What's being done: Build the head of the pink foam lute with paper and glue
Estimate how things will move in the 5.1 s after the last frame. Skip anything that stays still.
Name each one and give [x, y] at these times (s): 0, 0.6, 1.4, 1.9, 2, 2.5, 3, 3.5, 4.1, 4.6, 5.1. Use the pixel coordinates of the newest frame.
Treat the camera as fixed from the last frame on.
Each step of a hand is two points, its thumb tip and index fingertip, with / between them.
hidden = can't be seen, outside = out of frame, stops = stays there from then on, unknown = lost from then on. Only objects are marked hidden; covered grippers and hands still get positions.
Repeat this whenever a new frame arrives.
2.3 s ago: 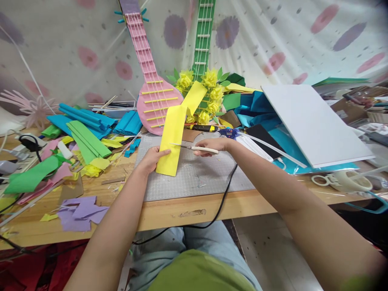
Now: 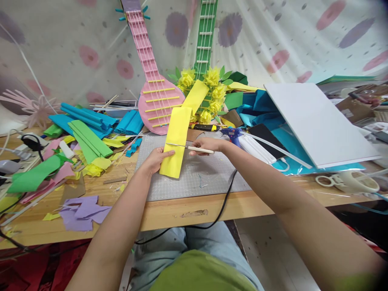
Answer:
white-handled scissors: [191, 148] [188, 147] [198, 155] [205, 155] [208, 155] [219, 152] [219, 152] [219, 152] [219, 152] [219, 152] [209, 154]
long yellow paper strip: [181, 123] [182, 122] [190, 113] [190, 112] [189, 112] [190, 118] [192, 121] [192, 120] [192, 121] [193, 122] [189, 123]
stack of yellow paper rectangles: hidden hidden [176, 145] [174, 141] [174, 142] [182, 145] [184, 150] [185, 149] [185, 150] [186, 150] [178, 152]
left hand: [165, 152]/[165, 152] [165, 152]/[165, 152] [167, 136]/[170, 134] [166, 132]/[165, 130] [165, 132]/[165, 130] [172, 135]/[170, 132] [171, 143]/[174, 143] [171, 145]/[174, 146] [171, 146]/[172, 146] [176, 148]/[177, 147] [170, 150]/[167, 148]
right hand: [175, 155]/[187, 154] [173, 155]/[184, 154] [180, 163]/[189, 160] [200, 158]/[198, 154] [201, 154]/[199, 151] [173, 146]/[179, 144] [177, 148]/[181, 145] [178, 148]/[181, 145] [178, 149]/[181, 145] [178, 150]/[181, 146] [200, 156]/[198, 151]

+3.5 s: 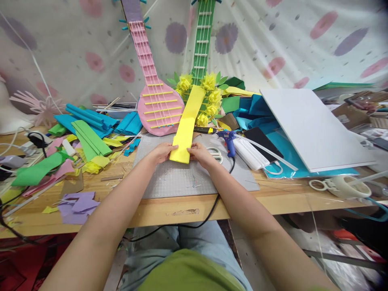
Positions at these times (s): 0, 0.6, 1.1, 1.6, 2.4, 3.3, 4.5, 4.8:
white-handled scissors: [213, 154] [213, 154] [213, 154] [204, 156] [205, 151] [194, 146] stops
long yellow paper strip: [188, 123] [188, 124] [188, 124] [185, 126] [179, 126] [182, 128] stops
stack of yellow paper rectangles: [181, 150] [180, 151] [181, 152] [174, 153] [163, 151] [166, 151] stops
left hand: [167, 146]/[170, 147] [167, 147]/[169, 147] [172, 149]/[173, 148] [166, 151]/[164, 149] [156, 147]/[156, 146] [159, 148]/[158, 147] stops
right hand: [174, 149]/[177, 146] [174, 150]/[177, 147] [174, 151]/[177, 147] [196, 158]/[194, 153] [186, 153]/[192, 157] [174, 147]/[181, 155] [175, 148]/[182, 153] unknown

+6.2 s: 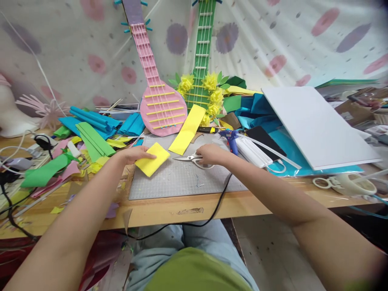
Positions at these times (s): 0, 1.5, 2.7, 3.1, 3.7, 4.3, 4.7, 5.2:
white-handled scissors: [195, 159] [193, 161] [193, 161] [193, 161] [193, 161] [199, 150] [208, 148] [213, 150]
long yellow paper strip: [188, 129] hidden [107, 94] [109, 127] stops
stack of yellow paper rectangles: [153, 159] [155, 162] [155, 162] [155, 162] [155, 162] [155, 162] [156, 167] [158, 168]
right hand: [188, 162]/[188, 159] [186, 147]/[185, 145] [163, 141]/[161, 136] [172, 150]/[170, 147] [176, 152]/[175, 149] [184, 152]/[184, 150] [190, 146]/[191, 144] [184, 147]/[182, 145]

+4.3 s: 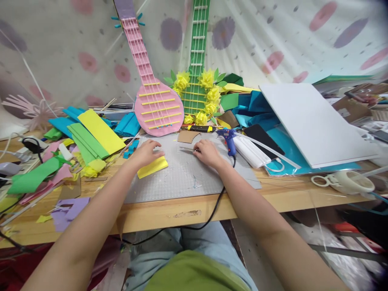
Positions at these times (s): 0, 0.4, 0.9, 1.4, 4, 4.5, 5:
white-handled scissors: [196, 150] [205, 148] [210, 150] stops
left hand: [151, 153]/[148, 148] [148, 162]/[145, 155] [116, 138]/[114, 136] [98, 144]/[105, 137] [109, 143]/[107, 141] [110, 145]/[107, 142] [108, 135]/[109, 130]
right hand: [182, 152]/[181, 150] [188, 146]/[189, 143] [181, 147]/[180, 145] stops

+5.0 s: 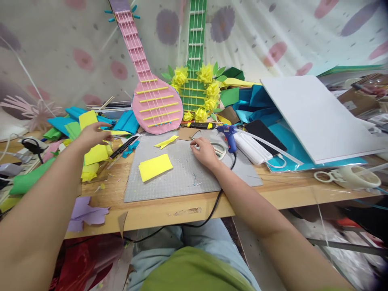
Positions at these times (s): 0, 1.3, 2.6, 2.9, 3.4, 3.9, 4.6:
folded yellow paper petal: [119, 133] [181, 145] [174, 144] [171, 145] [171, 146] [172, 144] [174, 147]
left hand: [106, 134]/[107, 129] [113, 129]/[111, 126] [161, 144]/[163, 142] [159, 142]/[161, 140] [153, 138]/[157, 137] [162, 140]/[162, 139] [157, 137]/[160, 140]
right hand: [180, 146]/[178, 145] [173, 148]/[173, 144] [164, 149]/[163, 144] [161, 150]/[160, 147] [162, 152]/[165, 149] [163, 150]/[167, 151] [164, 151]/[168, 150]

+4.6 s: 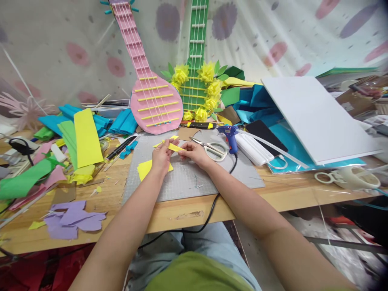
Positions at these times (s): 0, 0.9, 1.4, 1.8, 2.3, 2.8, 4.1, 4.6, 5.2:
folded yellow paper petal: [174, 147] [196, 130] [196, 131] [194, 132] [185, 138] [184, 141] [182, 141] [178, 146] [177, 146]
brown cardboard piece: [187, 133] [188, 131] [183, 118] [111, 121] stops
left hand: [157, 138]/[160, 140] [174, 131]/[170, 129] [158, 119]/[158, 117] [98, 123]/[94, 120] [147, 141]/[146, 138] [151, 145]/[149, 144] [160, 144]/[164, 146] [155, 142]/[162, 141] [158, 143]/[164, 143]
right hand: [164, 152]/[168, 151] [184, 135]/[187, 137] [184, 136]/[187, 138] [182, 138]/[185, 139] [175, 144]/[178, 143] [175, 146]/[177, 146] [171, 135]/[174, 139] [166, 140]/[170, 139] [165, 141]/[169, 138]

